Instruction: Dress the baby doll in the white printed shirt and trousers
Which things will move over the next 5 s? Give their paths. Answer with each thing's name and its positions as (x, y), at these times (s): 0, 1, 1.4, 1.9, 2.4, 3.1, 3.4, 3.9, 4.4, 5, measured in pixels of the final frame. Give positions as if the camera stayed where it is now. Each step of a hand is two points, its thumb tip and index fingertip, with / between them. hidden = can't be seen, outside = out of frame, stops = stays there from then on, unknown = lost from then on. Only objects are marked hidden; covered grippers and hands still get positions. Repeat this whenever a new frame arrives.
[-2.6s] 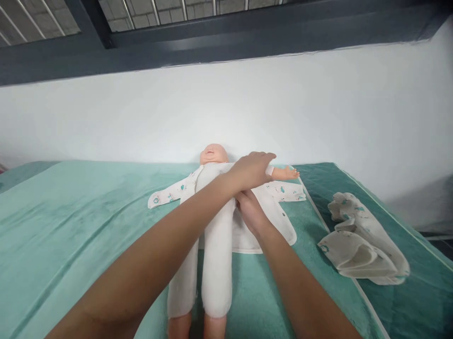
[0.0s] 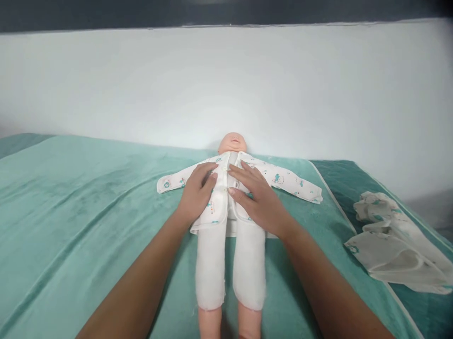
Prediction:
baby doll: (231, 202) (234, 249) stops
white printed baby shirt: (230, 191) (235, 189) (236, 189) (239, 189) (260, 194) stops
white printed baby trousers: (395, 245) (395, 245) (395, 245) (395, 245) (395, 245) (321, 252) outside outside hidden outside
left hand: (216, 176)/(221, 168) (196, 229)/(201, 205) (193, 227)/(198, 213) (198, 221)/(200, 220) unknown
right hand: (230, 192)/(226, 173) (273, 232)/(276, 214) (278, 236)/(276, 223) (281, 231)/(272, 225) (352, 244)/(350, 232) (434, 336)/(395, 279) unknown

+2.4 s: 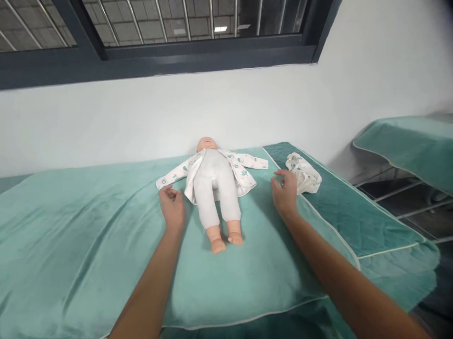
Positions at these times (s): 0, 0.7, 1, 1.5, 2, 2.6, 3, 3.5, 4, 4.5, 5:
white printed baby trousers: (304, 174) (254, 179) (235, 216) (208, 241) (220, 240) (230, 230) (214, 237) (212, 226) (224, 219) (216, 219) (223, 242)
right hand: (275, 178)/(275, 174) (266, 172)/(264, 166) (232, 216)/(228, 211) (212, 174)/(215, 173) (187, 150)/(234, 153) (203, 126)/(228, 153) (201, 183)/(203, 190) (205, 214)/(204, 213) (221, 169)/(212, 182) (222, 157)/(211, 165) (233, 228)/(234, 230)

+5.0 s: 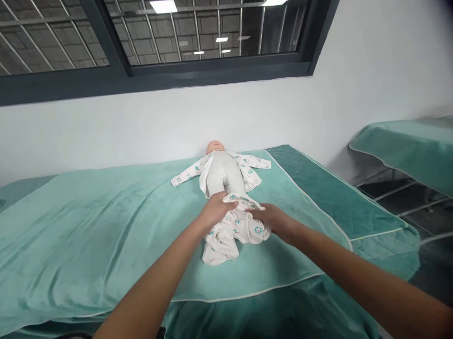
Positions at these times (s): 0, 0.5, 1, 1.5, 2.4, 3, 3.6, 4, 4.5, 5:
white printed baby trousers: (234, 228) (237, 236) (230, 214) (226, 205) (224, 199) (224, 200) (223, 198) (222, 197) (226, 196) (226, 197)
left hand: (240, 202)/(236, 202) (255, 216)/(251, 216) (248, 186)/(241, 190) (226, 176)/(223, 180) (218, 177)/(215, 182) (214, 173)/(215, 177) (221, 181)/(224, 182) (216, 175)/(221, 179) (224, 188)/(222, 191) (218, 177)/(222, 181)
right hand: (244, 212)/(244, 216) (250, 215)/(245, 218) (251, 188)/(248, 189) (243, 185)/(244, 186) (224, 176)/(225, 178) (218, 184)/(217, 183) (222, 177)/(222, 179) (222, 189)/(219, 188) (225, 175)/(222, 177) (222, 185)/(215, 185)

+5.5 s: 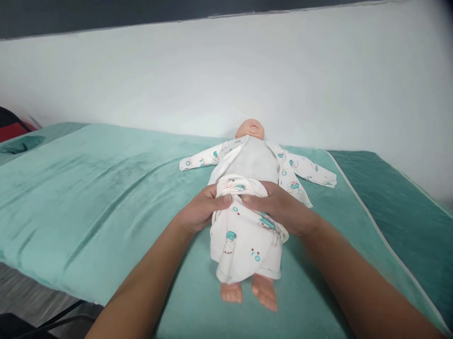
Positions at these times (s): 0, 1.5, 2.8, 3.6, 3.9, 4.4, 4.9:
baby doll: (249, 170) (249, 170) (250, 185) (248, 177) stops
white printed baby trousers: (246, 229) (257, 305) (242, 292) (242, 253) (242, 242) (239, 229) (241, 230)
left hand: (233, 200)/(240, 201) outside/(242, 319) (228, 283)/(230, 252) (212, 208)/(209, 221) (218, 190)/(213, 204) (225, 176)/(216, 189) (221, 172)/(213, 185)
right hand: (239, 204)/(229, 197) (244, 260)/(252, 251) (246, 264)/(253, 246) (248, 234)/(240, 232) (246, 219)/(239, 218) (246, 206)/(242, 207) (240, 195)/(243, 195)

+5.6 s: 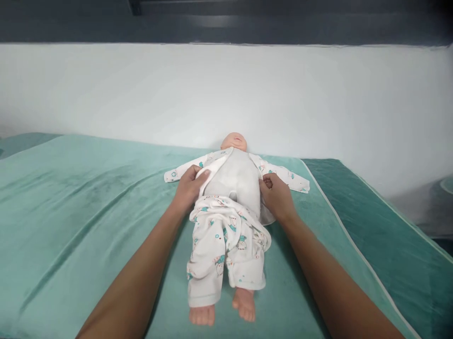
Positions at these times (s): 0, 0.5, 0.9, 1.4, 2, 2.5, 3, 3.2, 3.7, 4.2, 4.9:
white printed baby shirt: (258, 176) (266, 187) (263, 184) (265, 185) (270, 172) stops
left hand: (209, 171)/(202, 179) (174, 180)/(166, 179) (175, 183)/(180, 174) (205, 198)/(200, 201) (205, 198)/(202, 202) (206, 194)/(203, 200) (210, 190)/(208, 192) (207, 188)/(206, 189) (207, 186)/(206, 185) (225, 206)/(232, 203) (216, 194)/(216, 181)
right hand: (260, 180)/(261, 183) (303, 187)/(300, 186) (269, 181)/(264, 174) (273, 180)/(271, 173) (264, 197)/(265, 195) (272, 190)/(273, 188) (236, 227)/(245, 229) (236, 235)/(244, 233) (247, 194)/(253, 200) (244, 190)/(250, 196) (240, 196)/(247, 201)

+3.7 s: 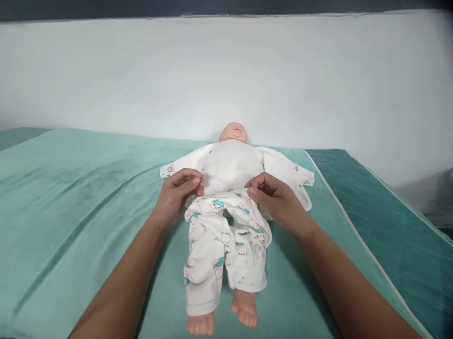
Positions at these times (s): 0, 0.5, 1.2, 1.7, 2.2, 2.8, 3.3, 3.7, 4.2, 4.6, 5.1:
white printed baby trousers: (226, 241) (229, 240) (227, 240) (227, 240) (232, 230) (238, 217) (236, 225) stops
left hand: (202, 181)/(201, 181) (223, 203)/(230, 200) (212, 190)/(212, 176) (213, 187)/(211, 178) (198, 173)/(194, 166) (219, 153)/(219, 150) (211, 177)/(210, 183) (212, 190)/(218, 183) (209, 186)/(213, 181) (214, 170)/(214, 171) (220, 180)/(223, 168)
right hand: (246, 190)/(253, 195) (244, 185)/(250, 192) (239, 191)/(247, 197) (241, 188)/(249, 196) (269, 168)/(273, 183) (266, 172)/(272, 174) (259, 182)/(264, 183) (261, 187)/(260, 183) (256, 187)/(256, 192) unknown

